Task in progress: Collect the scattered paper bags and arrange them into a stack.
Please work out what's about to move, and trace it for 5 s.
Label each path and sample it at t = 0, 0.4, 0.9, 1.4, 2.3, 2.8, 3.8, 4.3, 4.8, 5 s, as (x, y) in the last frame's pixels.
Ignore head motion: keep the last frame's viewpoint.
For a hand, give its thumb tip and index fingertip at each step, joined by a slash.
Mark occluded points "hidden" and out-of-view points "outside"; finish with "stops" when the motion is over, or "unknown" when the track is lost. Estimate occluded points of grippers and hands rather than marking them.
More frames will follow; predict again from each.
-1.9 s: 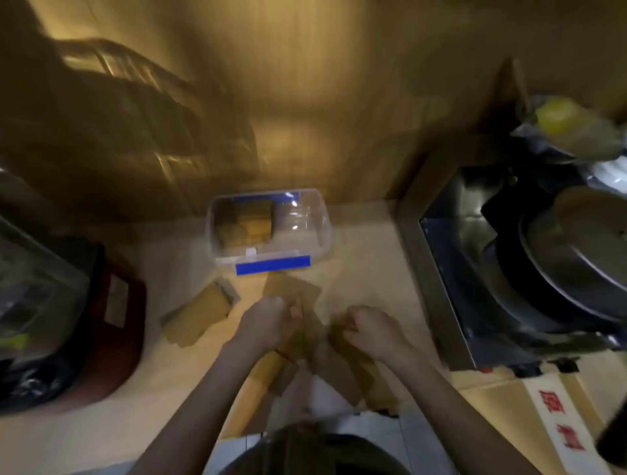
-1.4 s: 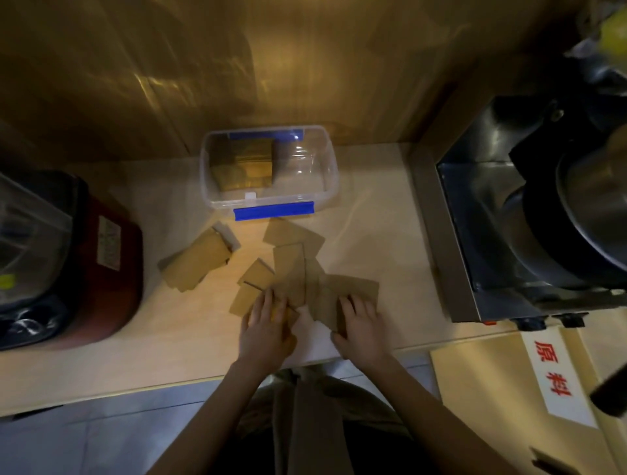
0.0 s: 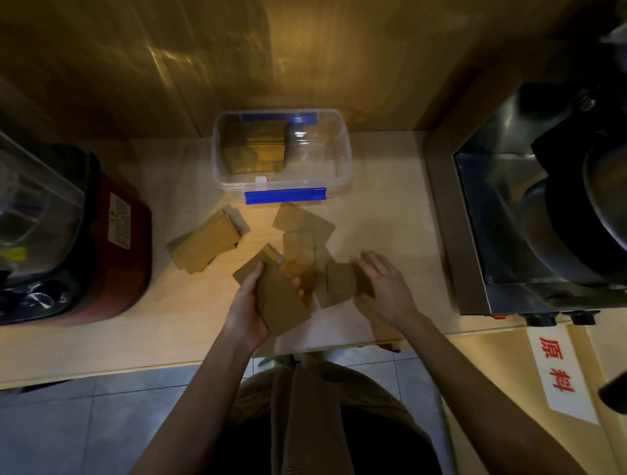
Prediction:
brown paper bag stack: (274, 294) (262, 301) (257, 311) (255, 313) (254, 318) (256, 309) (229, 335) (246, 305) (259, 292) (260, 291)
brown paper bag: (347, 279) (349, 273) (300, 249) (292, 249) (300, 248) (279, 254) hidden hidden hidden hidden
left hand: (266, 262)/(288, 259) (254, 267)/(274, 269) (253, 280)/(268, 281) (249, 285)/(265, 284) (248, 288)/(263, 287) (242, 276)/(265, 278) (216, 300)/(235, 301) (233, 273)/(252, 272) (249, 261)/(266, 261) (250, 261)/(267, 261)
right hand: (361, 293)/(355, 258) (358, 291)/(361, 260) (284, 269)/(310, 252) (279, 277)/(308, 253) (295, 276)/(318, 255) (281, 287)/(300, 253) (274, 328)/(273, 288) (291, 270)/(299, 242) (307, 248)/(313, 224) (307, 247)/(313, 223)

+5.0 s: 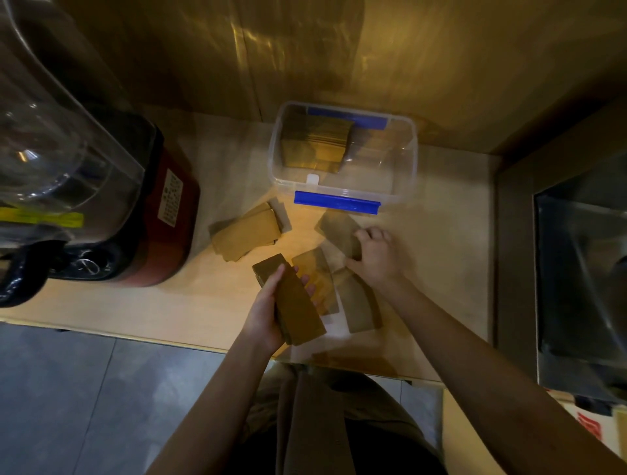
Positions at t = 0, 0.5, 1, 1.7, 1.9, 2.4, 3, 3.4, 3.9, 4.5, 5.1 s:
brown paper bag stack: (291, 300) (295, 299) (289, 309) (264, 330) (268, 327) (283, 324) (291, 321) (292, 318) (294, 309) (322, 291) (335, 293)
brown paper bag: (343, 232) (328, 248) hidden hidden hidden hidden hidden hidden hidden hidden hidden
left hand: (288, 268)/(304, 269) (281, 266)/(308, 265) (298, 281)/(310, 287) (265, 296)/(276, 297) (269, 294)/(281, 296) (285, 293)/(298, 294) (292, 289)/(306, 289) (281, 282)/(307, 283) (303, 293)/(316, 288) (317, 292)/(318, 255) (312, 301)/(305, 266)
right hand: (345, 259)/(357, 235) (329, 281)/(341, 249) (289, 328)/(299, 306) (304, 312)/(318, 290) (303, 319)/(318, 289) (337, 315)/(363, 287) (347, 317)/(370, 297) (334, 313)/(353, 289) (298, 333)/(307, 299) (339, 322)/(339, 301) (353, 304)/(360, 281)

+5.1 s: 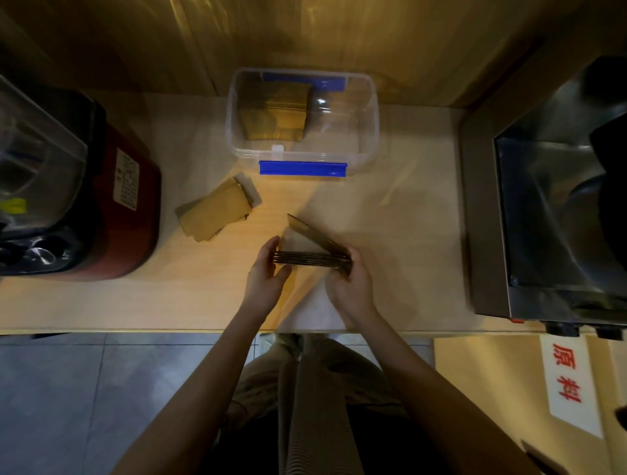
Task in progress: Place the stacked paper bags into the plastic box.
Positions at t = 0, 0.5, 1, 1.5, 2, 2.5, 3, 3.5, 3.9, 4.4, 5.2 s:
brown paper bag stack: (312, 259) (313, 256) (308, 254) (280, 243) (213, 213) (211, 213) (215, 221) (252, 231) (263, 237) (260, 245) (278, 201)
left hand: (290, 269)/(279, 237) (289, 264)/(281, 242) (281, 257)/(269, 235) (250, 253)/(249, 249) (191, 228)/(196, 231) (193, 217)/(176, 227) (214, 230)/(189, 231) (242, 249)/(219, 227) (253, 256)/(226, 223) (243, 260)/(222, 235) (248, 213)/(241, 196)
right hand: (331, 268)/(335, 245) (333, 264)/(334, 247) (329, 265)/(343, 235) (304, 245)/(307, 231) (233, 197)/(239, 188) (227, 192)/(234, 183) (230, 211)/(232, 203) (274, 243)/(280, 208) (282, 251)/(292, 213) (286, 255)/(297, 215) (300, 213)/(303, 192)

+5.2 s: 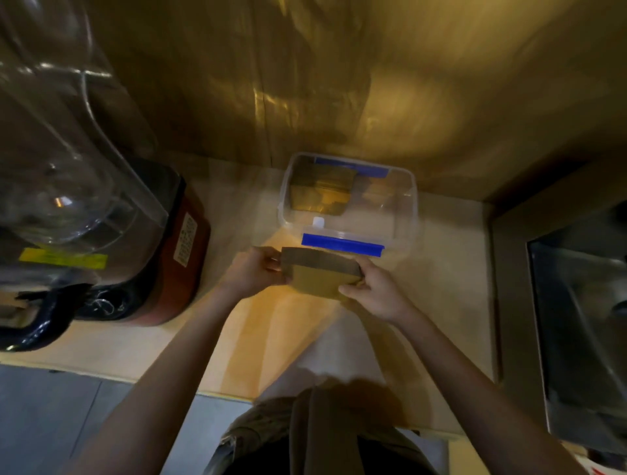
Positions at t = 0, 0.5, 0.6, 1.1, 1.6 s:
brown paper bag stack: (319, 272) (332, 195) stops
left hand: (290, 281)/(284, 262) (306, 199)/(305, 177) (308, 197)/(304, 176) (303, 193)/(302, 173) (305, 203)/(304, 164)
right hand: (339, 288)/(343, 267) (347, 207)/(354, 186) (346, 207)/(353, 187) (339, 209)/(341, 196) (351, 188)/(349, 188)

